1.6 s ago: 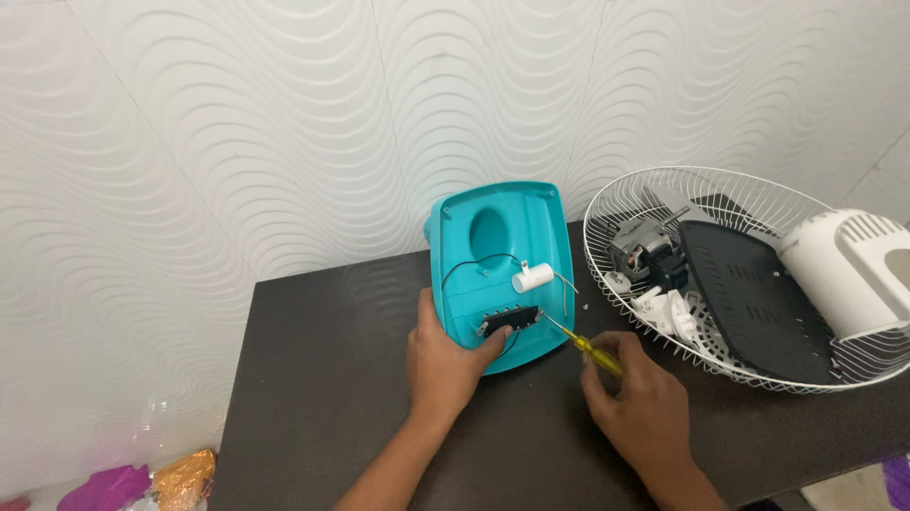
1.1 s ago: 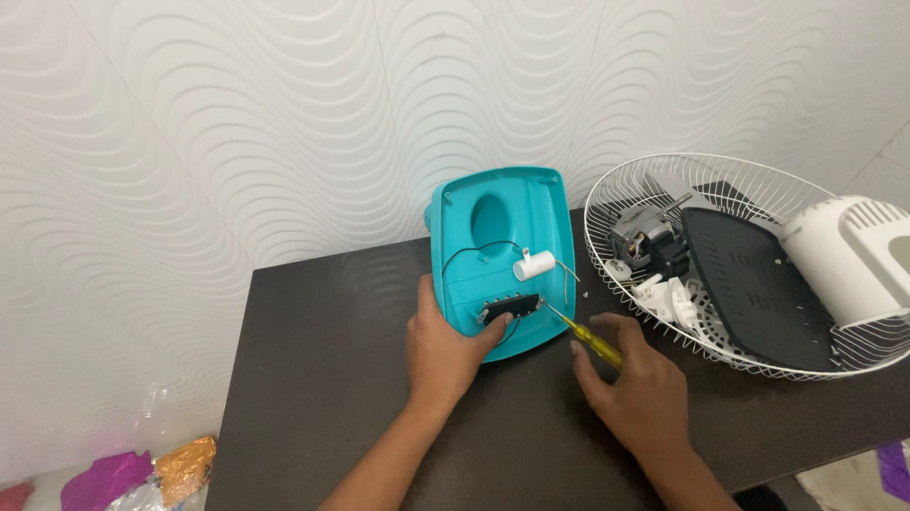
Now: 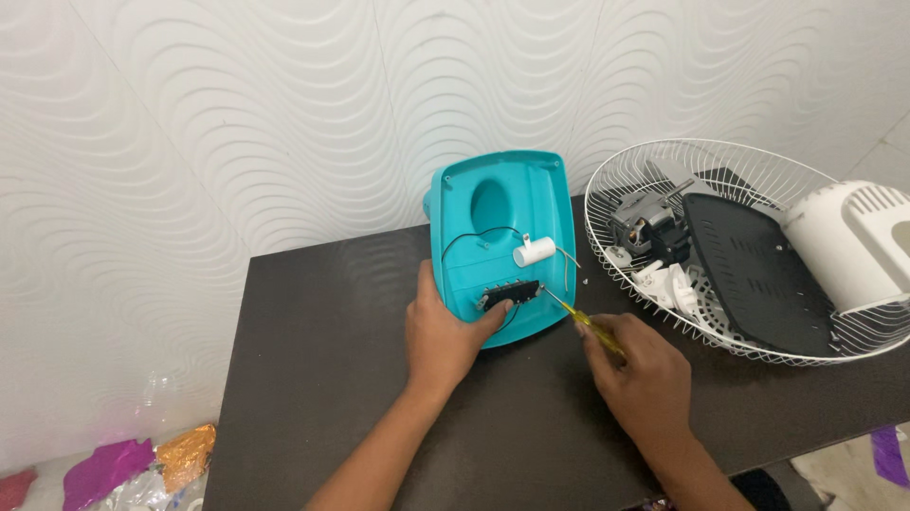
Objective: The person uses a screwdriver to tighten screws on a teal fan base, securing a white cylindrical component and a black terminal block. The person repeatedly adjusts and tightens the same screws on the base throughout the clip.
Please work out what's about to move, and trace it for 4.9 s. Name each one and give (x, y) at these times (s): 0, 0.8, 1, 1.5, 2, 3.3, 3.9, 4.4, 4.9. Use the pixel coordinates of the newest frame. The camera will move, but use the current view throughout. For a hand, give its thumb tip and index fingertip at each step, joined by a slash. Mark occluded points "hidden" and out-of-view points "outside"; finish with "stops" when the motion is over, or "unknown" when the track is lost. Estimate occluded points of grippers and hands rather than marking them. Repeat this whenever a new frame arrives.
yellow screwdriver: (586, 322) (583, 310) (582, 308) (584, 300) (578, 296) (582, 321) (580, 330) (629, 372) (606, 348)
left hand: (510, 303)/(458, 269) (511, 309)/(457, 264) (516, 310)/(459, 262) (514, 314)/(457, 260) (513, 318)/(456, 265) (515, 311)/(471, 264) (516, 311)/(470, 263) (503, 303)/(462, 265) (440, 256)/(440, 265)
right hand: (585, 332)/(595, 328) (576, 325)/(581, 303) (573, 316)/(578, 301) (573, 300)/(574, 299) (570, 289)/(568, 317) (584, 317)/(586, 304) (567, 313)/(581, 313) (606, 368)/(611, 347) (603, 305)/(577, 273)

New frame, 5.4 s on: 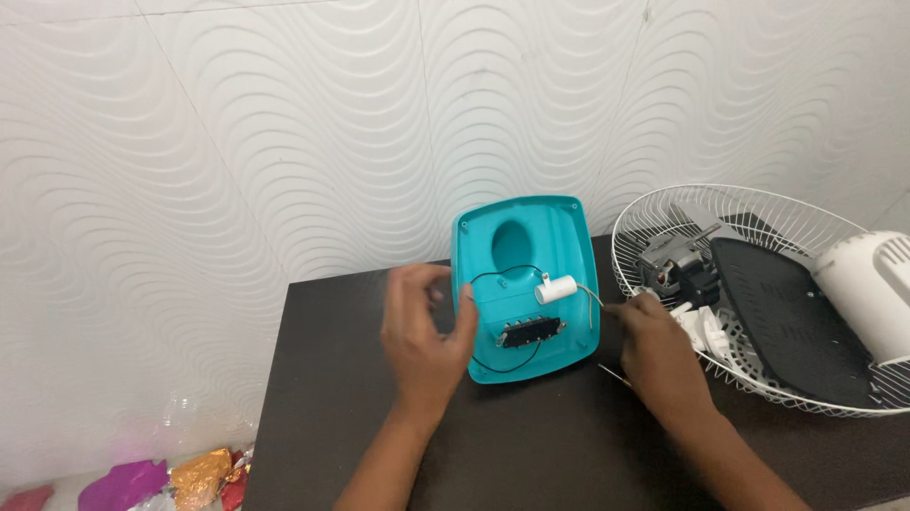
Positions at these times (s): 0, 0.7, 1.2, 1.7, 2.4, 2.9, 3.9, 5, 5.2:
teal fan base: (525, 287) (522, 281) (521, 279) (531, 272) stops
left hand: (470, 290)/(451, 278) (500, 351)/(489, 338) (494, 349)/(488, 337) (507, 335)/(495, 335) stops
right hand: (629, 333)/(609, 309) (528, 346)/(513, 327) (520, 348)/(520, 340) (519, 345)/(521, 336) (521, 339)/(517, 324) (525, 337)/(522, 324) (522, 335)/(519, 324) (515, 339)/(515, 325) (514, 337)/(518, 328)

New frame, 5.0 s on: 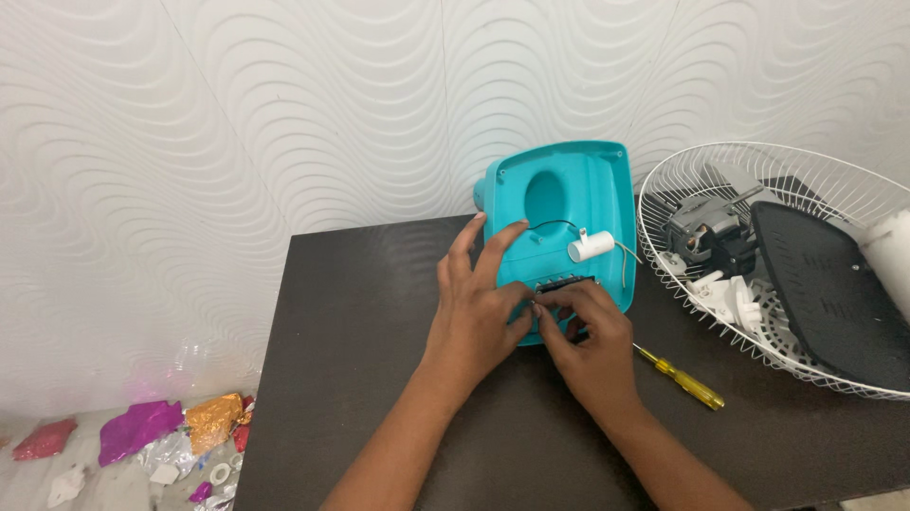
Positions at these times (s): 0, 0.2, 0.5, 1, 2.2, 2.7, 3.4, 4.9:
teal fan base: (559, 240) (560, 239) (561, 241) (562, 242) (568, 244) (569, 255) (574, 249) (567, 245)
yellow screwdriver: (675, 375) (675, 375) (675, 375) (675, 375) (675, 375) (670, 376) (618, 357) (582, 336)
left hand: (533, 315)/(523, 304) (535, 315)/(524, 304) (533, 315)/(521, 306) (533, 316)/(523, 306) (527, 303)/(532, 292) (590, 351)/(611, 328) (513, 274)/(510, 259) (534, 298)/(518, 256)
right hand: (539, 313)/(540, 299) (538, 312)/(543, 302) (538, 312)/(545, 305) (539, 311)/(542, 302) (549, 316)/(566, 322) (679, 399)/(686, 359) (615, 363)/(614, 338) (583, 349)/(587, 333)

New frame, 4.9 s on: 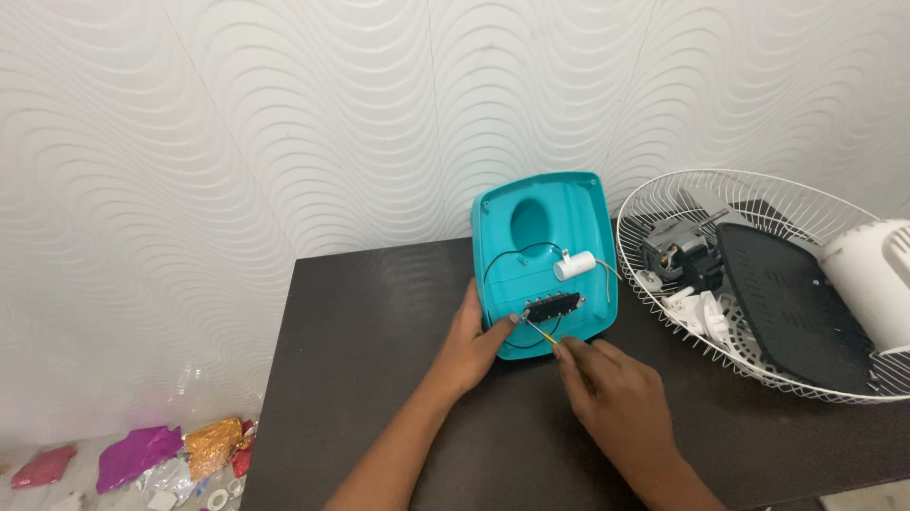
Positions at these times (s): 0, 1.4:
right hand: (559, 358)/(563, 343) (545, 341)/(566, 352)

